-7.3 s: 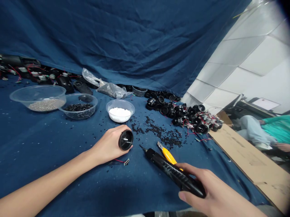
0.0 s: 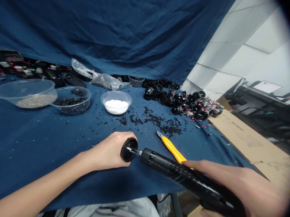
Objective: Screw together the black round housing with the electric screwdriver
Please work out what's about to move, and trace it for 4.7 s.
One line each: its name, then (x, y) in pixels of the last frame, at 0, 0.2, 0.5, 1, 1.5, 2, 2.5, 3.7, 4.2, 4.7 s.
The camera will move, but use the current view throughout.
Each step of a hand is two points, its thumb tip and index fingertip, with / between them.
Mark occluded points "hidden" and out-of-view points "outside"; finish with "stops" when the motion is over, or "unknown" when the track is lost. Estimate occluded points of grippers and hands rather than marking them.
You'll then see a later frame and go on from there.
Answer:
black round housing with wires: (129, 149) (121, 136) (122, 137) (119, 135) (118, 134) (121, 133) (122, 137) (120, 133) stops
black electric screwdriver: hidden (181, 167) (163, 149) (190, 182) stops
left hand: (127, 155)/(135, 150) (124, 141)/(128, 133) (132, 148)/(129, 129) (130, 143)/(121, 137) (130, 142)/(123, 132) (127, 143)/(129, 118) (125, 144)/(133, 123) (128, 142)/(131, 126) (127, 141)/(130, 125) (126, 140)/(128, 123)

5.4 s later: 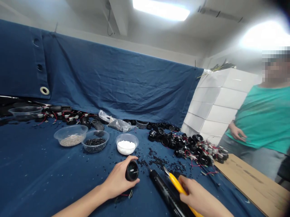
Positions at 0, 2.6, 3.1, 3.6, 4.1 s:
black round housing with wires: (132, 171) hidden hidden outside (169, 109)
yellow utility knife: (183, 193) (197, 190) stops

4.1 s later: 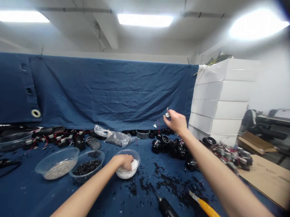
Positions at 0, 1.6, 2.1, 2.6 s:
black round housing with wires: (168, 115) (156, 142) (157, 140) (158, 138)
left hand: (131, 171)/(131, 167) (134, 164)/(130, 168) (133, 161)/(129, 164) (134, 162)/(130, 166)
right hand: (167, 115)/(170, 113) (153, 141)/(156, 142) (155, 138)/(158, 140) (155, 137)/(158, 139)

